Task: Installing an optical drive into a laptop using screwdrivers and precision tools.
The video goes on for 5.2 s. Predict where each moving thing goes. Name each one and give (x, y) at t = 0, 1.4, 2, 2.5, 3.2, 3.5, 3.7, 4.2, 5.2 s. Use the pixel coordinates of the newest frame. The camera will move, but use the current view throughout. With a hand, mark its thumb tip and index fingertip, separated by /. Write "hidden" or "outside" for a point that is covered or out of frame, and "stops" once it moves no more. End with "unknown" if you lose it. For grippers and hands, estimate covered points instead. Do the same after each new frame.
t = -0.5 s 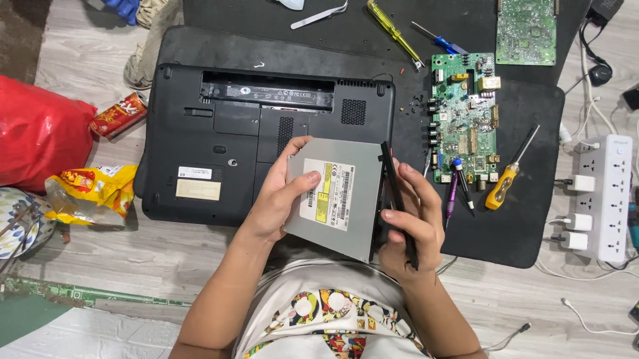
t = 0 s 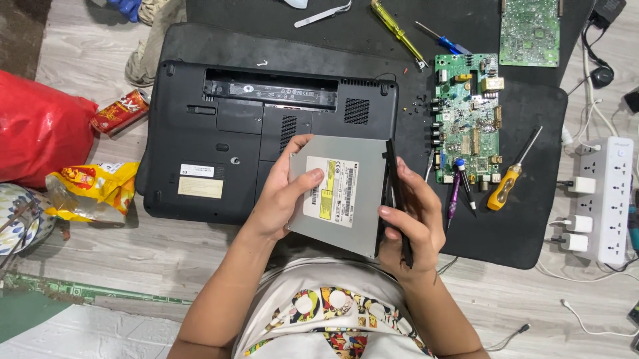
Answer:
black plastic drive bezel: (398, 203) (396, 204) (386, 205) (385, 203) (388, 207) (394, 201) (392, 202) (393, 197) (390, 204)
left hand: (318, 168)/(317, 143) (315, 166)/(312, 140) (318, 167)/(314, 140) (315, 167)/(312, 139) (321, 175)/(316, 146) (330, 176)/(319, 147) stops
right hand: (392, 231)/(380, 206) (365, 257)/(394, 181) (383, 268)/(386, 185) (373, 277)/(385, 185) (367, 270)/(403, 166) (375, 255)/(400, 166) (375, 257)/(400, 170) (381, 260)/(401, 167) (388, 257)/(378, 190)

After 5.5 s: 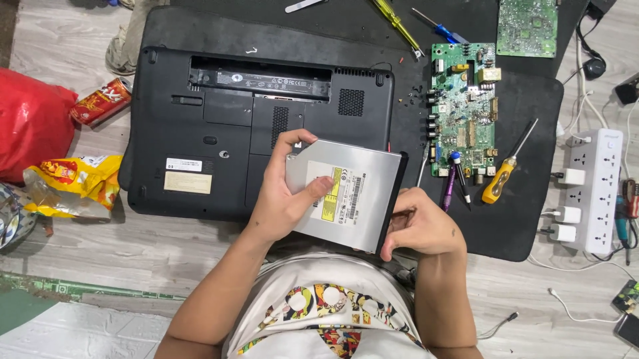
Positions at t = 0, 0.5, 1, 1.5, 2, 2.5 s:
silver optical drive: (342, 194) (335, 189) (342, 189) (345, 187) (371, 221) (313, 246)
black plastic drive bezel: (392, 203) (389, 194) (397, 191) (402, 187) (403, 195) (323, 220)
left hand: (332, 178)/(311, 142) (325, 175)/(307, 140) (332, 182)/(310, 147) (340, 186)/(316, 150) (326, 207)/(334, 165) (294, 231)/(316, 194)
right hand: (382, 256)/(370, 231) (384, 257)/(370, 219) (401, 201)/(401, 178) (399, 196)/(396, 178) (418, 196)/(408, 180) (334, 227)/(332, 196)

